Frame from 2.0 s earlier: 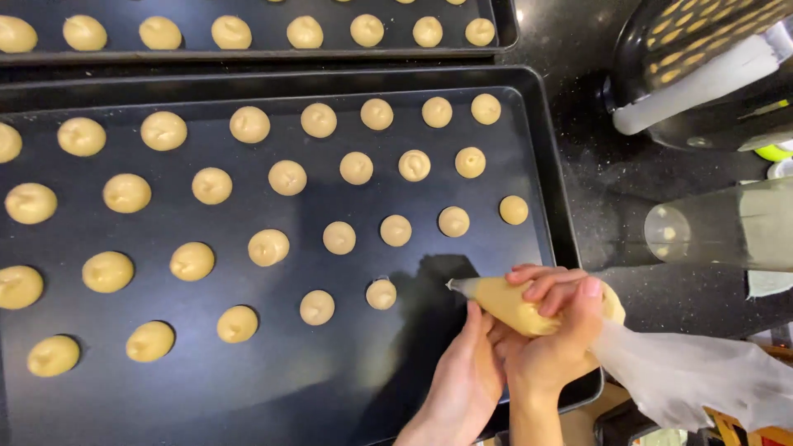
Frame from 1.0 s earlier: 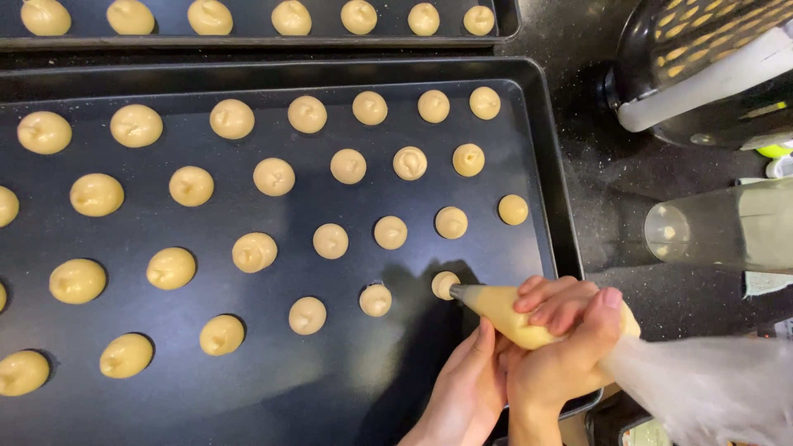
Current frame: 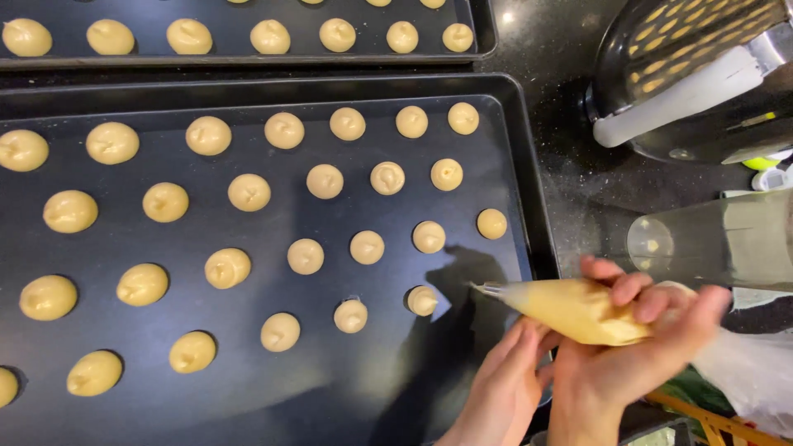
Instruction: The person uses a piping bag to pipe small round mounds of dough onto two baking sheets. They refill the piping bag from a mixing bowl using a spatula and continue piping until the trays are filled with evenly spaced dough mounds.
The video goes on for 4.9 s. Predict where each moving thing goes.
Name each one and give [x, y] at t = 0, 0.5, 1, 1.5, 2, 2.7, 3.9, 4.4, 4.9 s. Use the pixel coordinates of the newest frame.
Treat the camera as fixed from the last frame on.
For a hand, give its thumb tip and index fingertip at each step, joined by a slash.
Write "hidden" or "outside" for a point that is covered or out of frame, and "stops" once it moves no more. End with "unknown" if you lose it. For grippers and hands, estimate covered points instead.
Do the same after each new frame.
piping bag of yellow dough: [601, 316] [571, 325] [575, 325] [582, 307] [521, 355] [369, 347] [396, 328] [412, 394] outside
left hand: [530, 328]/[568, 295] [530, 326]/[560, 314] [534, 329]/[563, 315] [555, 337]/[569, 299] [472, 376]/[500, 326] [386, 368]/[426, 325] [381, 395]/[442, 334] outside/[370, 396] outside
right hand: [719, 302]/[635, 325] [655, 304]/[603, 339] [658, 299]/[611, 339] [666, 270]/[617, 311] [646, 315]/[568, 351] [434, 274]/[396, 341] [440, 264]/[409, 324] [517, 379]/[472, 391] outside

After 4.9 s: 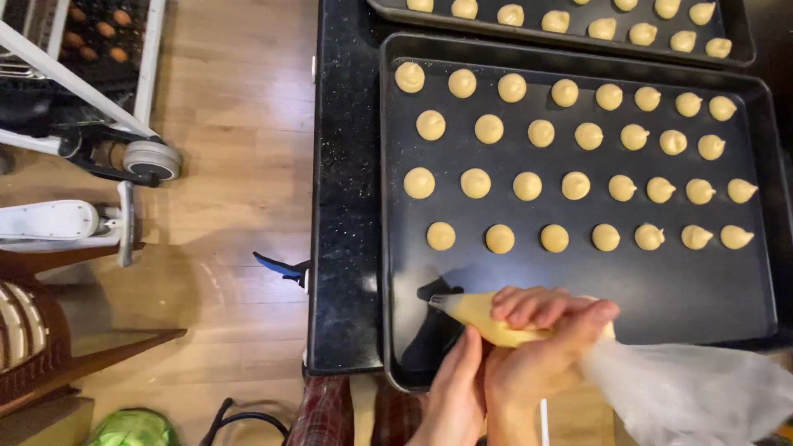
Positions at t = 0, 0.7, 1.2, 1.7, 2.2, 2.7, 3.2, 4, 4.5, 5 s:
piping bag of yellow dough: [520, 330] [482, 325] [484, 311] [541, 306] [544, 313] [548, 313] [559, 300] [598, 305] [608, 308] [618, 297]
left hand: [473, 329]/[497, 313] [461, 332]/[496, 317] [458, 334]/[491, 303] [494, 338]/[527, 302] [517, 329]/[550, 320] [520, 331]/[554, 322] [530, 331]/[553, 303] [590, 332]/[604, 311] [596, 335]/[611, 314] [583, 337]/[599, 309]
right hand: [615, 313]/[539, 327] [584, 316]/[516, 334] [588, 271]/[522, 304] [666, 289]/[590, 300] [654, 308]/[573, 324] [666, 309]/[584, 324] [676, 276]/[606, 291] [726, 314]/[644, 304] [739, 316]/[653, 312] [763, 274]/[677, 273]

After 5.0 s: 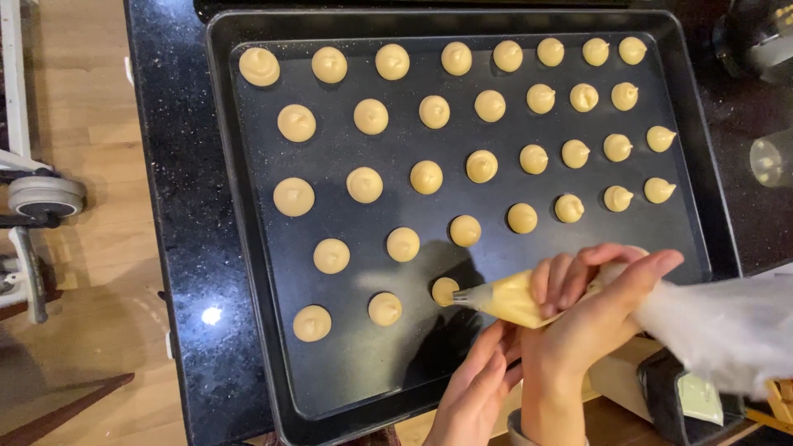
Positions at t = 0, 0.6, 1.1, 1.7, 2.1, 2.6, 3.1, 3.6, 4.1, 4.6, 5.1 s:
piping bag of yellow dough: [527, 304] [645, 345] hidden hidden outside [678, 293] [646, 298] [664, 306] [666, 298] [659, 293] [754, 290]
left hand: [498, 353]/[522, 305] [515, 419]/[528, 379] unknown
right hand: [672, 261]/[587, 265] outside/[758, 291] unknown

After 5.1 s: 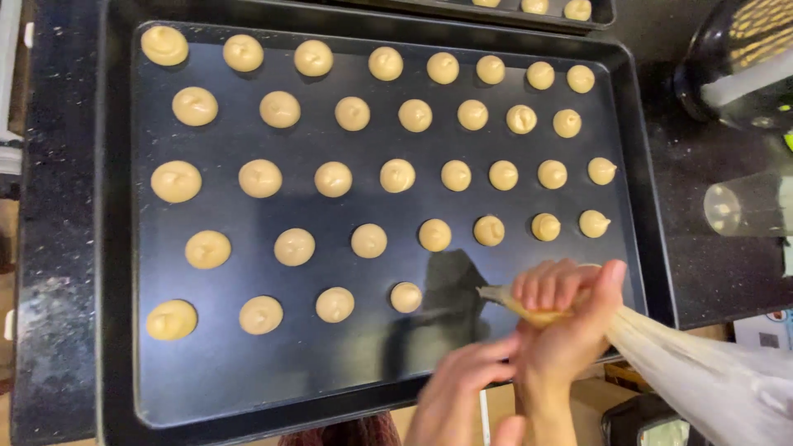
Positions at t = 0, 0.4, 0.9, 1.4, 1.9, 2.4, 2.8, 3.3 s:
piping bag of yellow dough: [619, 325] [590, 316] [604, 320] [620, 300] [704, 314] [668, 316] [676, 323] [677, 321]
left hand: [513, 412]/[508, 372] [540, 394]/[517, 353] [546, 397]/[523, 357] [492, 377]/[491, 369] [572, 391]/[548, 401] [595, 383]/[573, 373] [592, 383]/[573, 379] [585, 373]/[566, 378]
right hand: [611, 263]/[558, 313] [570, 254]/[535, 304] [587, 262]/[547, 313] [584, 241]/[553, 297] [683, 252]/[629, 308] [650, 257]/[603, 300] [657, 264]/[618, 308] [650, 259]/[615, 305]

